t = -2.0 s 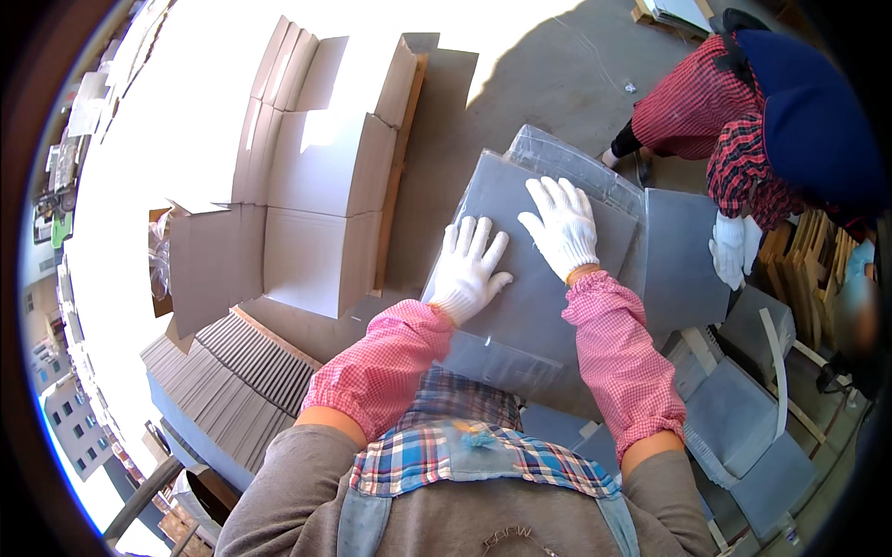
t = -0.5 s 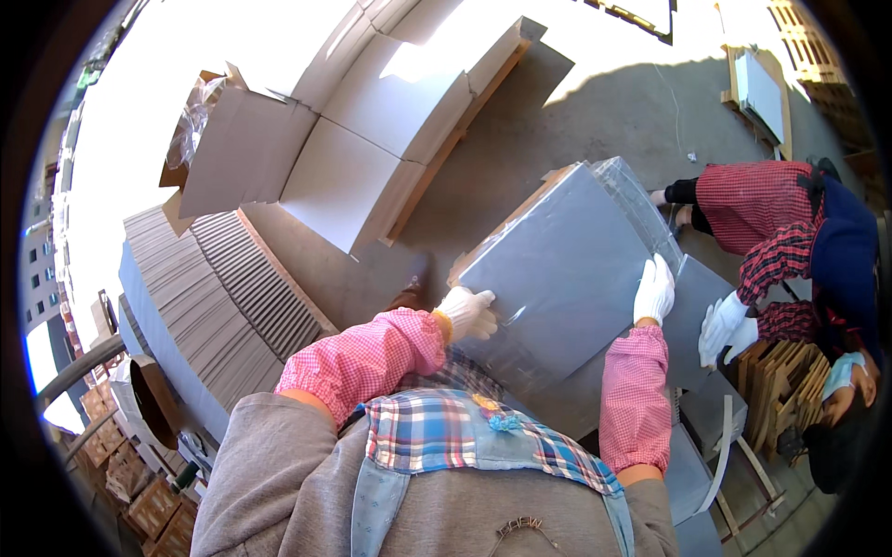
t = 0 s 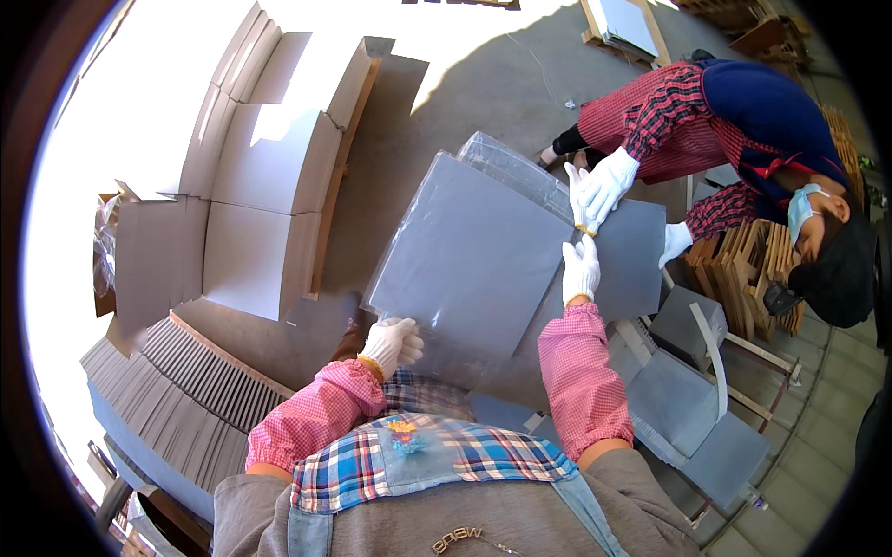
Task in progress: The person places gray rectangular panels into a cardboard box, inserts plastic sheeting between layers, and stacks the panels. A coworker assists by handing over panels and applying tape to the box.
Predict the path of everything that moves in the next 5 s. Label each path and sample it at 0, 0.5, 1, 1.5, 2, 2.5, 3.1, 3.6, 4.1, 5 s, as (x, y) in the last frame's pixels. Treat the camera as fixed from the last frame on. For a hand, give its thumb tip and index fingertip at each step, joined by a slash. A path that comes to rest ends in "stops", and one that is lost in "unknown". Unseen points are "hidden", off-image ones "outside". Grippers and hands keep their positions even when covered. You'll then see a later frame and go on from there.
clear plastic sheet: hidden hidden hidden (99, 271) (106, 230) (106, 236) (200, 323) (192, 318) (198, 261) (277, 286)
left hand: (410, 320)/(417, 330) (415, 317)/(418, 328) (399, 304)/(391, 269) (123, 250)/(95, 265) (100, 232)/(106, 236) (124, 246)/(134, 244) (202, 325)/(206, 321) (186, 316)/(202, 317) (123, 255)/(126, 255) (92, 269)/(84, 261)
right hand: (568, 241)/(585, 233) (503, 248)/(523, 219) (469, 267)/(481, 242) (469, 274)/(485, 249) (428, 305)/(449, 283) (423, 300)/(445, 277) (211, 307)/(221, 297) (202, 321)/(206, 307) (321, 283)/(320, 283) (323, 333)/(319, 329)

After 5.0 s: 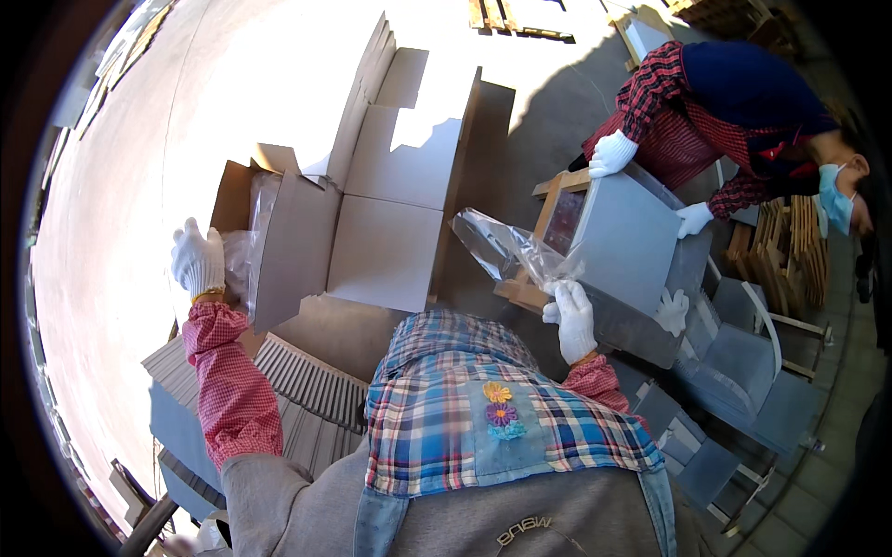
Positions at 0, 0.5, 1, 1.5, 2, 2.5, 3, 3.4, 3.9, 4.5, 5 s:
clear plastic sheet: (513, 251) (577, 291) (578, 303) (586, 298) (599, 299) (597, 324) (617, 281) (617, 259) (620, 251) stops
left hand: (214, 233)/(197, 224) (538, 289)/(565, 248) (570, 302)/(567, 295) (571, 297)/(566, 299) (580, 294)/(570, 298) (561, 299)/(549, 303) (592, 220)/(576, 219) (588, 196)/(577, 200) (595, 187)/(585, 191) (602, 185)/(600, 173) (617, 241)/(621, 215)
right hand: (561, 287)/(551, 286) (576, 309)/(563, 306) (603, 331)/(616, 320) (617, 318)/(612, 309) (625, 304)/(613, 302) (635, 332)/(624, 335) (659, 278)/(653, 280) (666, 241)/(659, 249) (667, 227)/(665, 235) (668, 225)/(675, 224) (681, 245)/(693, 233)

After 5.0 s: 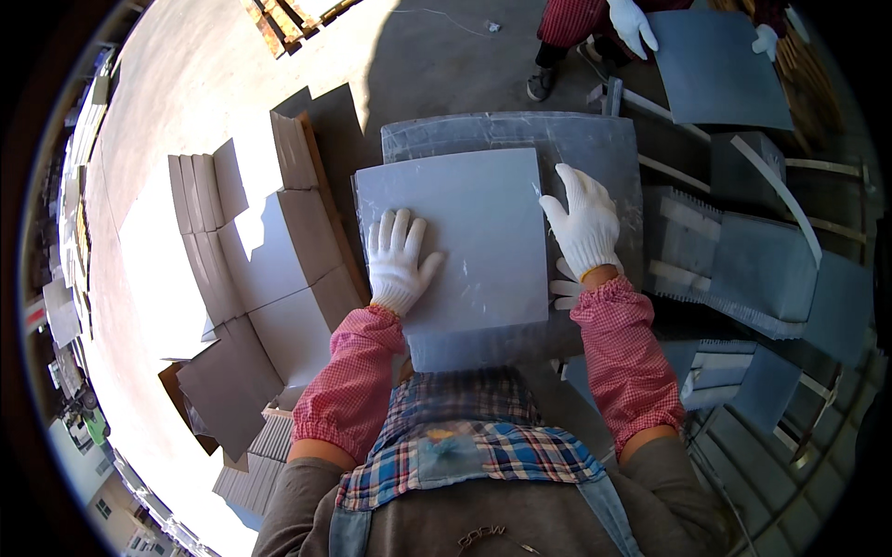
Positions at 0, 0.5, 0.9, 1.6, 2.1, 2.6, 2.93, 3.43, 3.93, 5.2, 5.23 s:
left hand: (435, 254)/(419, 220) (437, 254)/(420, 221) (438, 252)/(420, 218) (422, 288)/(425, 213) (412, 280)/(418, 202) (416, 284)/(419, 205) (420, 290)/(424, 213) stops
right hand: (541, 201)/(556, 169) (504, 286)/(512, 240) (522, 310)/(535, 270) (521, 313)/(544, 272) (515, 311)/(545, 287) (518, 310)/(546, 295) (522, 313)/(548, 295) (521, 314)/(548, 295) (521, 317)/(547, 296) (524, 314)/(551, 291) (524, 315)/(551, 290)

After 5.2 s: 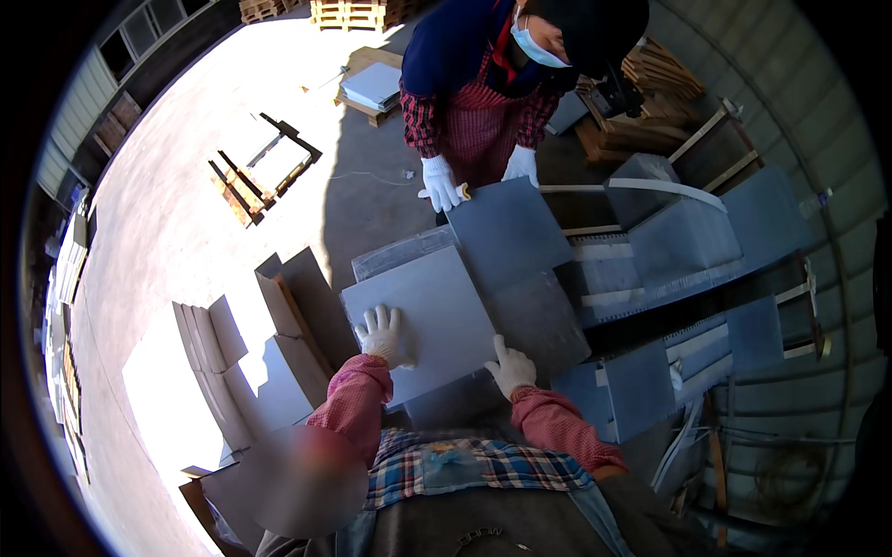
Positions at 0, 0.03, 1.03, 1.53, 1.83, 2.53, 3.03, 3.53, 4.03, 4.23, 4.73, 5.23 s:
loose white work glove: (532, 328) (532, 328) (532, 328) (532, 328) (532, 328) (532, 328) (532, 328) (532, 328) (532, 328) (535, 317) (515, 269) (541, 279)
left hand: (408, 366)/(394, 311) (408, 366)/(394, 311) (409, 369)/(394, 313) (410, 368)/(394, 311) (409, 365)/(395, 312) (374, 340)/(354, 300) (370, 338)/(350, 307) (367, 358)/(352, 354) (391, 435)/(391, 441) (395, 441)/(394, 445) (375, 417)/(378, 421) (399, 360)/(396, 368)
right hand: (488, 364)/(501, 340) (488, 364)/(501, 340) (488, 366)/(500, 339) (489, 365)/(501, 338) (491, 365)/(502, 337) (494, 365)/(506, 336) (495, 364)/(511, 338) (518, 371)/(527, 351) (543, 348)/(536, 316) (547, 329)/(540, 310) (523, 304)/(528, 281) (494, 365)/(495, 337)

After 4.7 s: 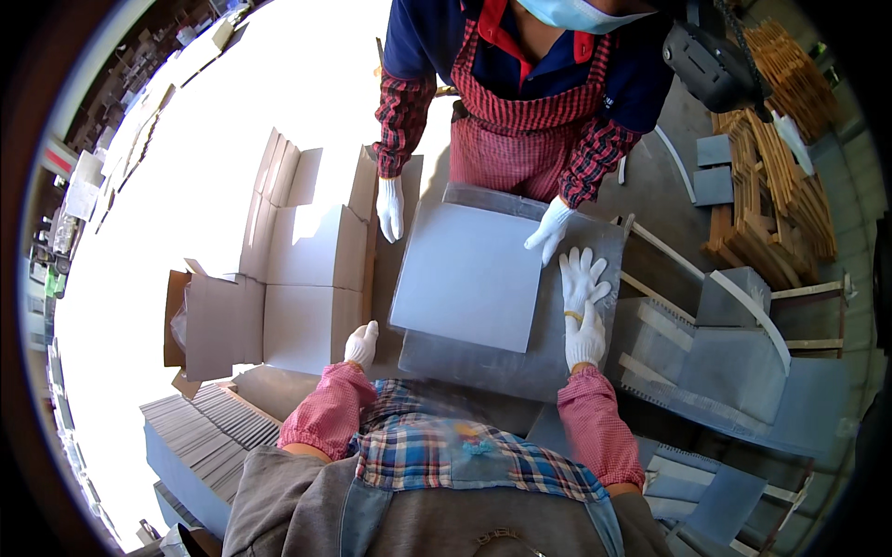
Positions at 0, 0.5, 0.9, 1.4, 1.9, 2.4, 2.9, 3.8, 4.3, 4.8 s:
stack of gray panels: (467, 277) (475, 277) (478, 277) (522, 280) (570, 277) (567, 271) (557, 272) (564, 258) (556, 254) (550, 256)
loose white work glove: (581, 281) (597, 306) (597, 306) (597, 306) (597, 306) (597, 306) (597, 306) hidden hidden hidden
left hand: (374, 323)/(375, 329) (428, 287)/(422, 294) (425, 293)/(419, 294) (490, 283)/(456, 246) (541, 297)/(520, 263) (538, 321)/(593, 310) (535, 318)/(588, 308) (537, 322)/(583, 310) stops
right hand: (567, 318)/(586, 302) (505, 351)/(523, 328) (627, 312)/(647, 299) (468, 333)/(507, 290) (509, 340)/(560, 310) (556, 343)/(585, 318) (589, 301)/(596, 294) (560, 326)/(596, 329) (536, 336)/(600, 334) (540, 332)/(593, 331)

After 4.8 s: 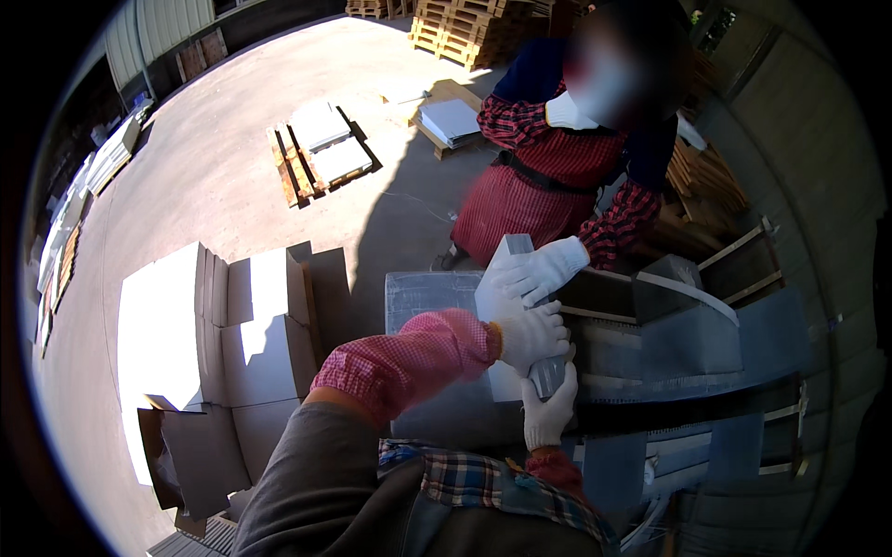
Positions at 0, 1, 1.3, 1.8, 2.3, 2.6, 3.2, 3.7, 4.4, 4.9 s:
left hand: (528, 373)/(556, 352) (550, 374)/(572, 354) (574, 347)/(564, 341) (578, 347)/(564, 341) stops
right hand: (527, 381)/(570, 363) (533, 379)/(569, 366) (532, 380)/(567, 368) (534, 380)/(569, 367) (539, 378)/(571, 363) (543, 375)/(579, 360) (543, 377)/(575, 358) (546, 379)/(566, 358) (548, 375)/(579, 363) (543, 376)/(589, 361)

